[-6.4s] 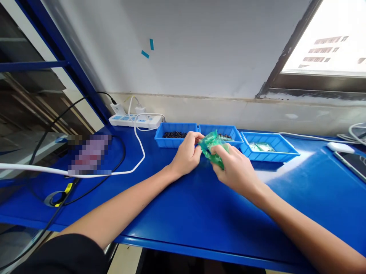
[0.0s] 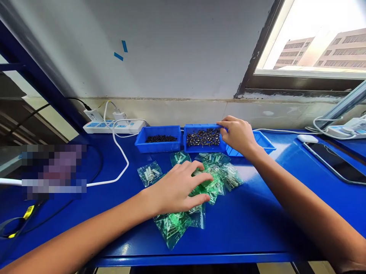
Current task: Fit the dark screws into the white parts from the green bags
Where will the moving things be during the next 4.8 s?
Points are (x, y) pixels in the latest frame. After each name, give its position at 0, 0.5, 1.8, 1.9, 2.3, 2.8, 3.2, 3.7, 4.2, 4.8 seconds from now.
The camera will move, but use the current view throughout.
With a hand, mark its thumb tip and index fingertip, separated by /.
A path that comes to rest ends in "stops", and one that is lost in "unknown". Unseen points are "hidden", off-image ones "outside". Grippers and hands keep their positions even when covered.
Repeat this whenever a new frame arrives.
bunch of green plastic bags with white parts: (197, 190) (197, 202) (188, 200) stops
blue plastic bin: (204, 138) (203, 138) (205, 137) (206, 137) (208, 118) (206, 126) (210, 132) (207, 139) stops
blue plastic bin: (159, 139) (159, 139) (159, 139) (159, 139) (159, 139) (159, 139) (159, 139) (163, 138) (155, 139) (149, 138)
pile of shiny dark screws: (203, 139) (203, 143) (222, 158) stops
left hand: (210, 196)/(211, 178) (217, 212)/(222, 185) (217, 169)/(214, 153) (217, 170)/(213, 152) (216, 173)/(214, 161) (208, 146)/(213, 147) (192, 138)/(191, 141) (161, 144)/(160, 142) (155, 153)/(157, 154) (135, 135)/(130, 121)
right hand: (222, 127)/(214, 125) (223, 129)/(213, 127) (224, 133)/(213, 130) (224, 132)/(213, 129) (224, 109)/(215, 109) (219, 120)/(212, 116) (220, 123)/(211, 119) (219, 125)/(217, 121) (164, 129)/(162, 122) (173, 124)/(165, 124)

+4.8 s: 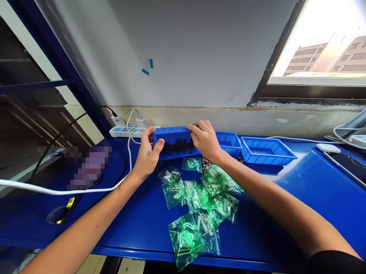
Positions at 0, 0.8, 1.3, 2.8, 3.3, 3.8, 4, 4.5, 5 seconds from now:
blue plastic bin: (174, 142) (179, 149) (187, 115) (186, 153) stops
pile of black screws: (176, 146) (189, 171) stops
left hand: (162, 140)/(155, 127) (175, 155)/(176, 144) (166, 147)/(158, 127) (189, 167)/(189, 157) (188, 165)/(188, 158) (184, 156)/(185, 150) (185, 147)/(187, 141) (203, 150)/(203, 138) (204, 159)/(203, 143)
right hand: (191, 130)/(183, 130) (203, 143)/(190, 140) (209, 110)/(199, 101) unknown

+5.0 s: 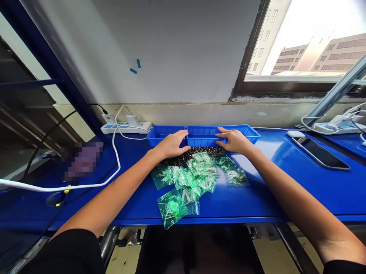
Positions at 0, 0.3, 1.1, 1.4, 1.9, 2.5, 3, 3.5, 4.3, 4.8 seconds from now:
pile of black screws: (178, 159) (178, 159) (190, 153) (190, 151) hidden hidden hidden (185, 155) stops
left hand: (190, 148)/(190, 134) (185, 139)/(187, 129) (187, 157)/(191, 156) (190, 150)/(194, 149) (199, 152)/(200, 153) (203, 155)/(202, 155) (202, 155)/(201, 152) (197, 149)/(193, 152) (195, 149)/(193, 150) (190, 150)/(192, 148)
right hand: (216, 142)/(211, 136) (215, 142)/(212, 134) (197, 149)/(193, 146) (195, 152)/(192, 151) (196, 153)/(195, 159) (196, 156)/(197, 165) (198, 155)/(199, 163) (197, 152)/(190, 150) (201, 148)/(197, 151) (201, 148)/(201, 153)

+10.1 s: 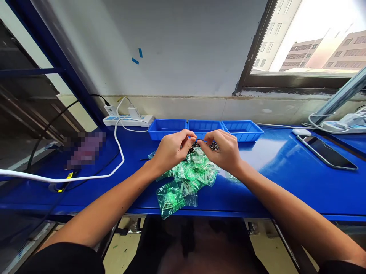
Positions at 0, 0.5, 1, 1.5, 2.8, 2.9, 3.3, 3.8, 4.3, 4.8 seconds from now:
left hand: (194, 138)/(194, 138) (196, 142)/(197, 140) (194, 142)/(193, 146) (194, 143)/(195, 143) (192, 141)/(193, 147) (193, 141)/(192, 147) (194, 143)/(194, 149) (194, 143)/(194, 147) stops
right hand: (200, 138)/(205, 144) (202, 141)/(206, 150) (200, 143)/(199, 145) (201, 140)/(206, 148) (199, 142)/(205, 150) (199, 143)/(204, 150) (199, 143)/(203, 149) (199, 142)/(198, 147) (197, 144)/(199, 151) (199, 141)/(194, 139)

